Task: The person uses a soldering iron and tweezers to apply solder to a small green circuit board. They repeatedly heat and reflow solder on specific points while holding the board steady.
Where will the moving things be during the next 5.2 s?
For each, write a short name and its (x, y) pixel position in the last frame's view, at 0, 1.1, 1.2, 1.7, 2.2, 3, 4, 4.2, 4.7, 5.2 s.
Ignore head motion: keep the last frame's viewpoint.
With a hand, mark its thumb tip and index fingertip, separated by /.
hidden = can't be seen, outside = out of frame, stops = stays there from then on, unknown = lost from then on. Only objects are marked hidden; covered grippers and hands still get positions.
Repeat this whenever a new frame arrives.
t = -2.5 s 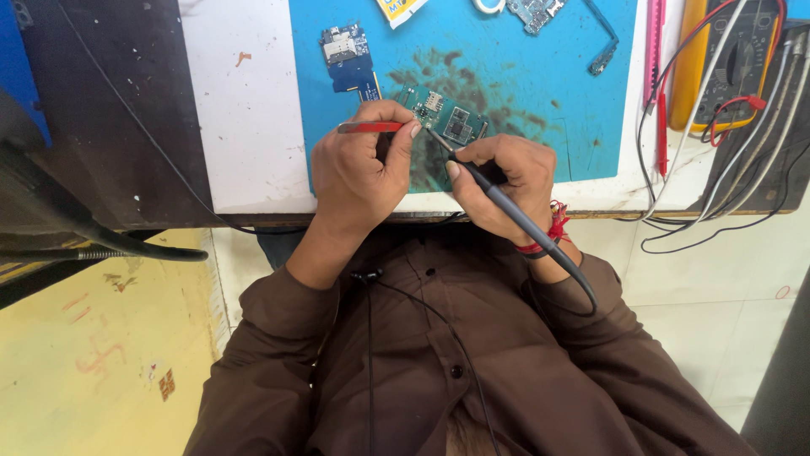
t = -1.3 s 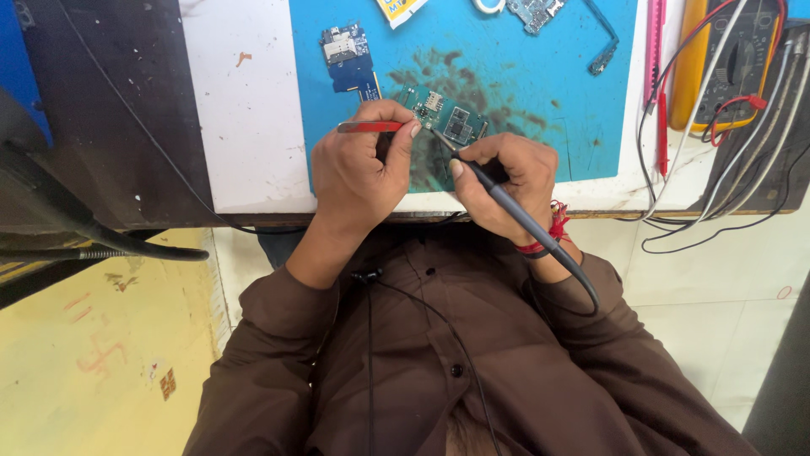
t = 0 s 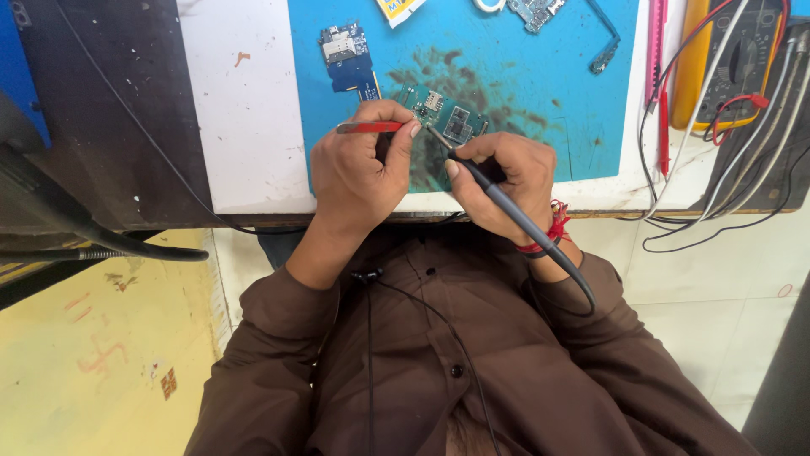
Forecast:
grey soldering iron: (499, 196) (498, 199) (502, 198) (504, 196) (504, 196) (504, 193) (504, 193) (503, 194) (492, 168) (474, 180)
small green circuit board: (445, 114) (445, 114) (445, 114) (445, 114) (445, 114) (445, 114) (445, 114) (445, 114) (446, 117) (435, 136)
right hand: (452, 162)/(466, 153) (455, 166)/(468, 158) (461, 163)/(473, 157) (463, 156)/(475, 151) (463, 156)/(475, 151) (463, 153)/(475, 149) (461, 155)/(475, 149) (462, 155)/(475, 149) (455, 139)/(482, 101) (449, 150)/(443, 117)

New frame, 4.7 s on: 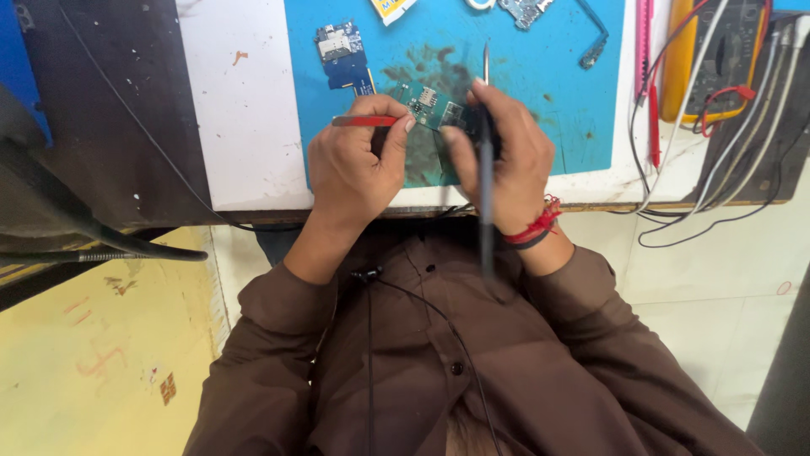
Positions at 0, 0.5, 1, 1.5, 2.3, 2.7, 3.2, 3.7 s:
grey soldering iron: (486, 158) (469, 171) (500, 168) (479, 140) (495, 182) (491, 188) stops
red tweezers: (371, 120) (359, 127) (354, 113) (346, 116) (375, 119) stops
small green circuit board: (439, 109) (429, 127) (438, 112) (428, 108) (432, 94) stops
left hand: (409, 118)/(400, 118) (399, 121)/(391, 117) (402, 115)/(394, 107) (398, 113)/(389, 103) (414, 113)/(404, 106) stops
right hand: (449, 131)/(474, 92) (443, 142)/(436, 108) (467, 128)/(472, 101) (450, 118)/(463, 74) (459, 149)/(472, 143) (453, 154)/(466, 147) stops

